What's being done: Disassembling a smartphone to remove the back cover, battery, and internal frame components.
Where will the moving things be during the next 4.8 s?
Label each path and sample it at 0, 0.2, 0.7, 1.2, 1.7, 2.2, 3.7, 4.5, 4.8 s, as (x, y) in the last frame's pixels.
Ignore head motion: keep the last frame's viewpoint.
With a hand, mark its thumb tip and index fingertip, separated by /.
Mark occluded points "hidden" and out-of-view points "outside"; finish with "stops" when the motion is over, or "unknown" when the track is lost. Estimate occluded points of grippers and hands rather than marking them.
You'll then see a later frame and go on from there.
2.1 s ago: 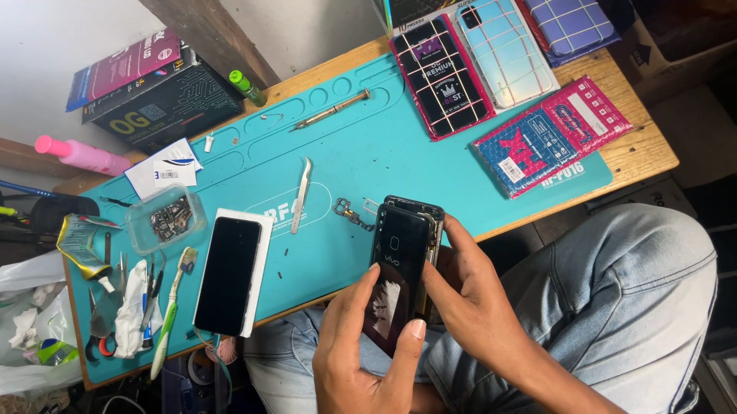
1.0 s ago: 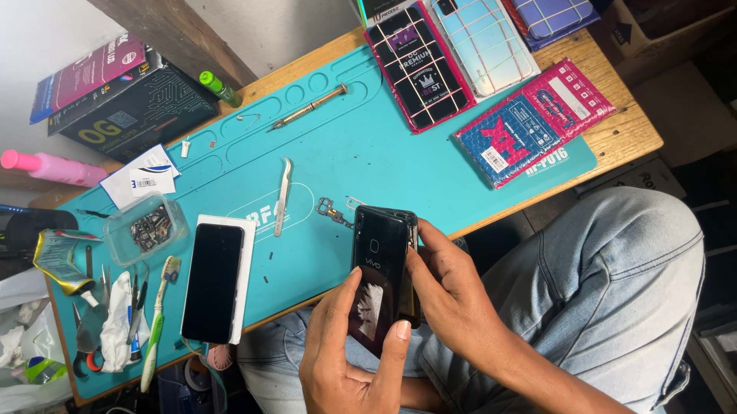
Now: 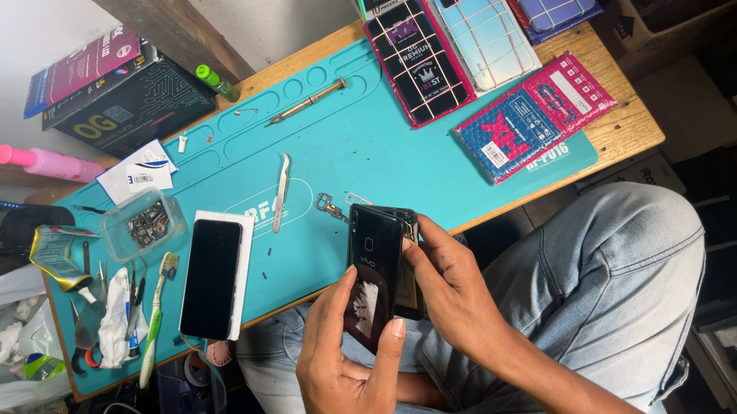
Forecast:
black Vivo smartphone: (387, 267) (392, 265) (386, 269) (388, 271) (385, 272) (405, 276) (393, 250) (374, 339) (368, 345)
black phone back cover with white graphic: (372, 279) (365, 276) (352, 269) (357, 272) (381, 274) (405, 276) (393, 250) (374, 339) (368, 345)
left hand: (396, 318)/(352, 271) (387, 317)/(347, 269) (359, 310)/(350, 261) (367, 314)/(355, 263) (411, 308)/(365, 265) (407, 311)/(381, 268) (386, 309)/(385, 282) (320, 276)/(329, 309) (347, 276)/(348, 297)
right hand: (402, 235)/(375, 229) (402, 232)/(380, 238) (398, 262)/(384, 195) (398, 265)/(384, 195) (393, 257)/(378, 212) (406, 249)/(398, 216) (412, 217)/(407, 180) (362, 314)/(341, 290) (359, 325)/(337, 303)

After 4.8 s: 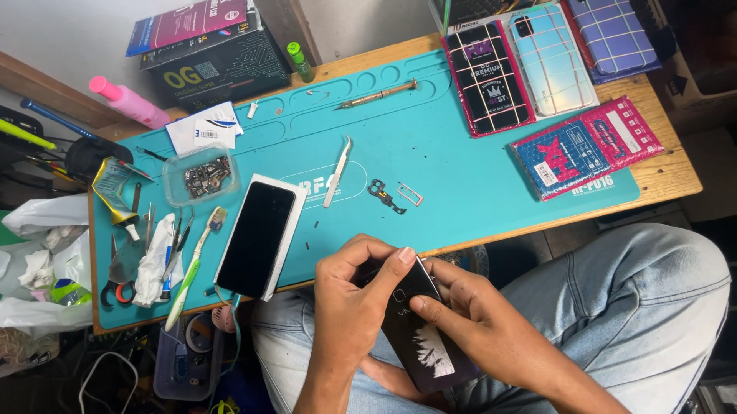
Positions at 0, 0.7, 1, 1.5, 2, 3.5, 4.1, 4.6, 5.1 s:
black Vivo smartphone: (417, 319) (476, 314) (445, 299) (431, 295) (428, 300) (454, 270) (462, 282) (418, 240) (436, 208)
left hand: (410, 251)/(406, 271) (410, 279)/(419, 243) (403, 267)/(397, 252) (378, 259)/(384, 242) (377, 259)/(387, 245) (418, 279)/(419, 264) (434, 285)/(436, 279) (380, 249)/(378, 238) (359, 229)/(364, 223)
right hand: (411, 298)/(387, 277) (449, 282)/(427, 310) (462, 256)/(401, 307) (469, 281)/(420, 336) (458, 299)/(395, 305) (462, 285)/(461, 242) (454, 294)/(455, 281) (428, 274)/(414, 235) (472, 182)/(400, 200)

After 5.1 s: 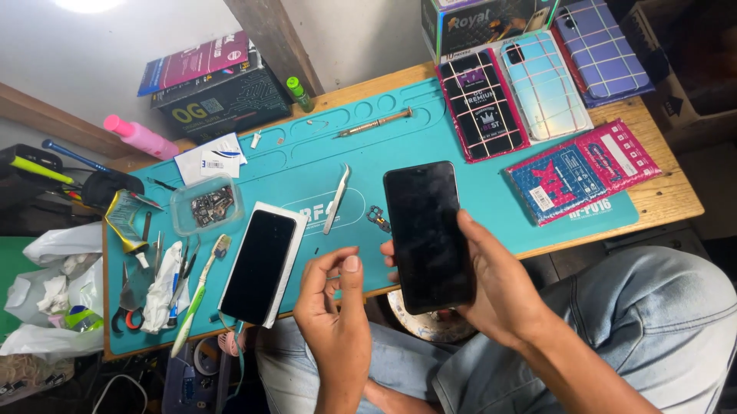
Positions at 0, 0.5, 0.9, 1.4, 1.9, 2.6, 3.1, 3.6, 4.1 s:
black Vivo smartphone: (428, 237) (430, 206) (432, 201) (433, 201) (433, 201) (432, 202) (438, 208) (443, 209) (437, 204)
left hand: (352, 261)/(358, 253) (476, 262)/(396, 181) (480, 257)/(403, 179) (479, 257)/(406, 181) (478, 258)/(405, 182) (479, 259)/(405, 182) (484, 266)/(412, 185) (486, 270)/(415, 191) (472, 253)/(404, 183)
right hand: (462, 213)/(395, 228) (462, 201)/(418, 202) (459, 199)/(436, 219) (459, 198)/(448, 225) (459, 199)/(450, 227) (461, 202)/(447, 228) (465, 196)/(437, 221) (470, 184)/(430, 197) (467, 185)/(421, 193)

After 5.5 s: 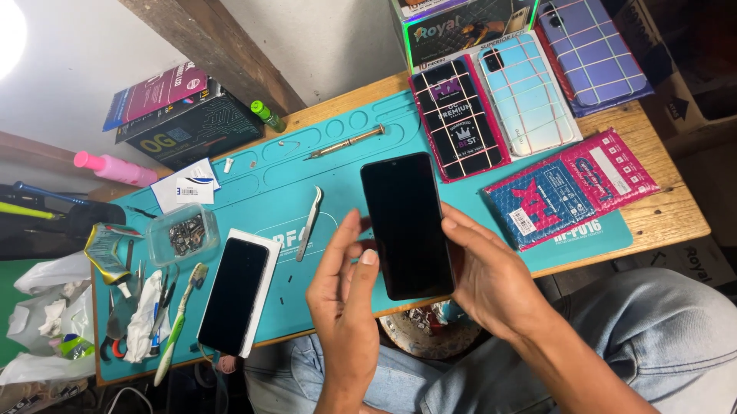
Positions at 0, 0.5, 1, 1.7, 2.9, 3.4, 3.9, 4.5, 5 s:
black Vivo smartphone: (407, 227) (440, 235) (433, 257) (432, 275) (435, 246) (437, 241) (417, 278) (419, 276) (425, 255)
left hand: (370, 255)/(356, 215) (429, 316)/(430, 257) (416, 288)/(391, 221) (391, 262)/(389, 224) (418, 317)/(424, 278) (408, 316)/(418, 275) (388, 249)/(408, 208) (394, 245)/(405, 222) (409, 288)/(418, 233)
right hand: (444, 224)/(415, 199) (437, 234)/(438, 190) (424, 262)/(424, 181) (420, 284)/(414, 199) (430, 263)/(433, 194) (429, 252)/(440, 195) (406, 315)/(415, 206) (405, 316)/(415, 204) (422, 281)/(428, 198)

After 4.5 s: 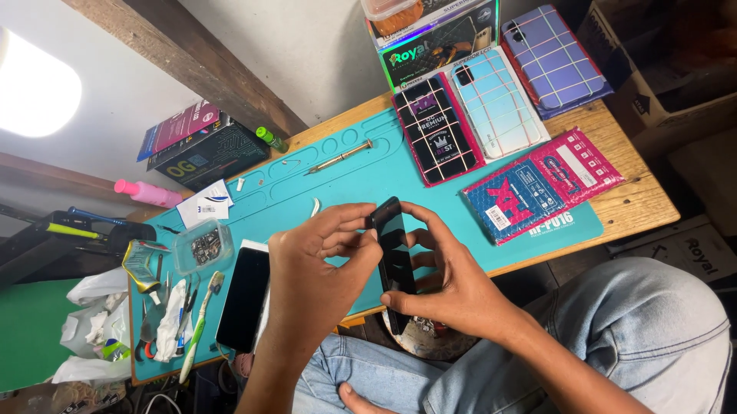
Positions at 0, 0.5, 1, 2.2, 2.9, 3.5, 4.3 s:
black Vivo smartphone: (394, 263) (402, 247) (386, 235) (393, 254) (332, 297) (292, 357) (336, 263)
left hand: (367, 235)/(376, 215) (380, 270)/(388, 224) (345, 251)/(352, 244) (337, 265)/(349, 257) (284, 290)/(302, 283) (240, 353)/(267, 355) (275, 251)/(299, 231)
right hand: (385, 299)/(393, 203) (398, 268)/(405, 198) (411, 247)/(436, 172) (395, 290)/(372, 213) (320, 343)/(312, 250) (298, 387)/(270, 303) (318, 282)/(335, 203)

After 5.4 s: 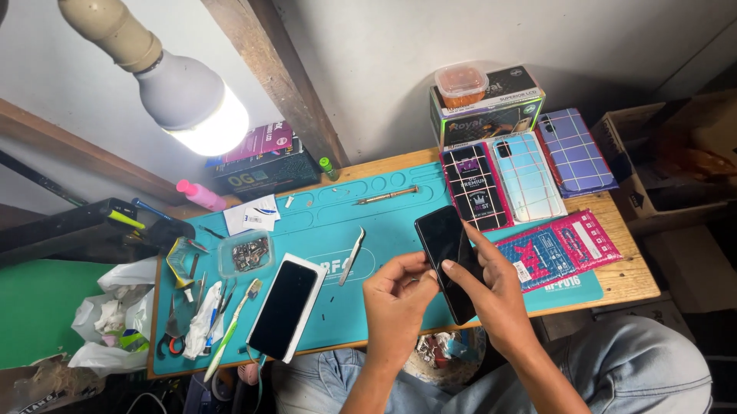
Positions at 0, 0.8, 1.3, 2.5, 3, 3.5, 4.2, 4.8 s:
black Vivo smartphone: (451, 262) (414, 254) (444, 274) (447, 284) (447, 275) (453, 275) (464, 260) (452, 273)
black phone back cover with white graphic: hidden hidden hidden hidden hidden hidden (461, 259) (440, 269)
left hand: (434, 273)/(431, 257) (398, 277)/(389, 266) (438, 327)/(436, 296) (453, 264)/(458, 232) (445, 245)/(455, 231) (439, 240)/(444, 237) (468, 275)/(447, 230) (441, 301)/(439, 266)
right hand: (447, 264)/(459, 219) (448, 252)/(490, 203) (447, 288)/(445, 238) (441, 313)/(449, 242) (435, 306)/(453, 237) (437, 308)/(458, 228) (462, 278)/(464, 235) (455, 284)/(439, 251)

